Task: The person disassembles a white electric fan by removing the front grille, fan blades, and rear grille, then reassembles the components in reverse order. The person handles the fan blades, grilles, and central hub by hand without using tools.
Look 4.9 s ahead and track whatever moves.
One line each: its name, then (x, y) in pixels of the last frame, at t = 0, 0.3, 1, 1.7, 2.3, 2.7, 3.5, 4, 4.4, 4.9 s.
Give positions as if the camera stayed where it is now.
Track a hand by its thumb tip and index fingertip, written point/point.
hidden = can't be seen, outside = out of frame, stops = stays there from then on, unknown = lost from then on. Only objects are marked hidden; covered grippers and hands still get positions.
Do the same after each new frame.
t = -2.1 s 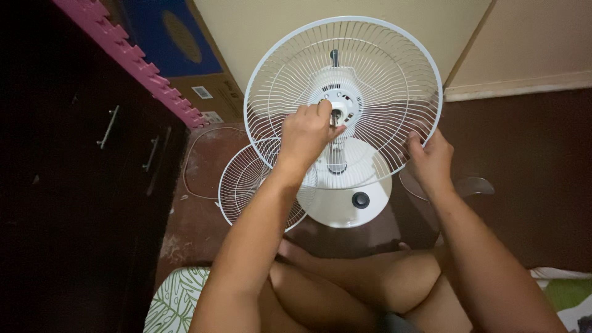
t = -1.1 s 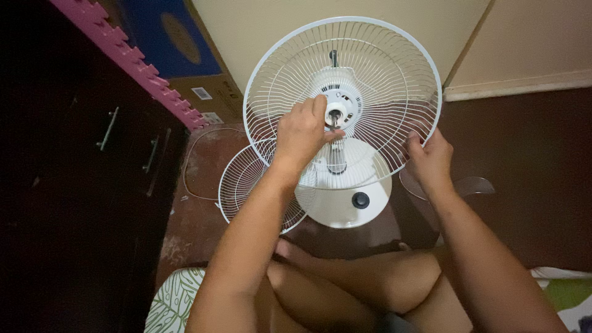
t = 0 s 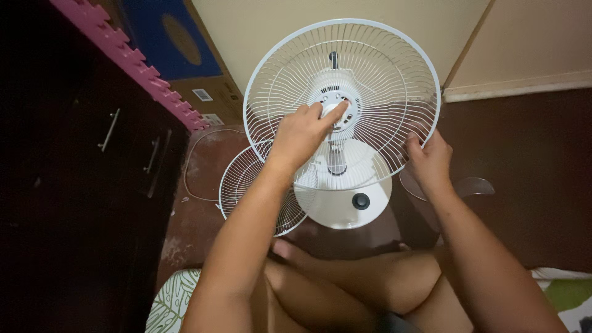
white plastic lock nut: (335, 115) (334, 116) (335, 116) (331, 124) (363, 217) hidden hidden (334, 200) stops
left hand: (327, 130)/(345, 103) (340, 132)/(325, 114) (330, 124)/(340, 103) (341, 133)/(322, 124) (364, 230)/(358, 211) (340, 208)/(340, 199) (333, 197)/(333, 197) (332, 201)/(328, 194) (271, 170)/(271, 173) (263, 146)/(267, 134)

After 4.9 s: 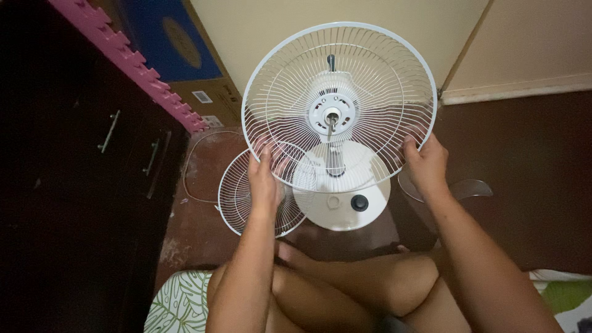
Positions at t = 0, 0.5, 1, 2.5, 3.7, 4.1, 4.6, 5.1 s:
white rear fan grille with open hub: (334, 112) (336, 114) (339, 146) (445, 191) (432, 190) stops
left hand: (264, 148)/(267, 137) (261, 151)/(264, 137) (253, 191)/(255, 173) (265, 209)/(281, 208) (266, 209)/(282, 208) (265, 210)/(282, 208) (256, 199)/(273, 191) (250, 207)/(268, 182)
right hand: (408, 136)/(408, 130) (411, 140)/(410, 132) (437, 173)/(433, 169) (505, 228)/(501, 233) (495, 218)/(505, 222) (492, 216)/(505, 214) (508, 188)/(539, 180) (455, 196)/(435, 172)

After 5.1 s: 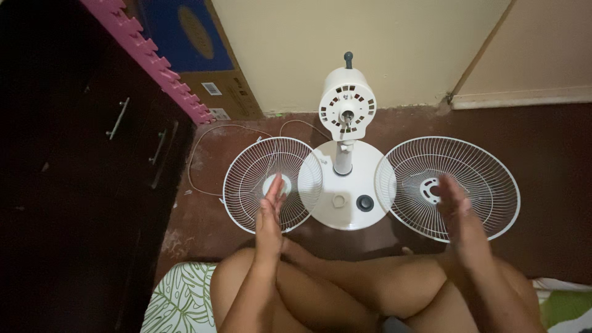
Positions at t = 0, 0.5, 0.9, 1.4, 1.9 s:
right hand: (467, 199)/(446, 176) (468, 192)/(447, 173) (513, 174)/(514, 168) (518, 199)/(556, 209) (499, 219)/(492, 235)

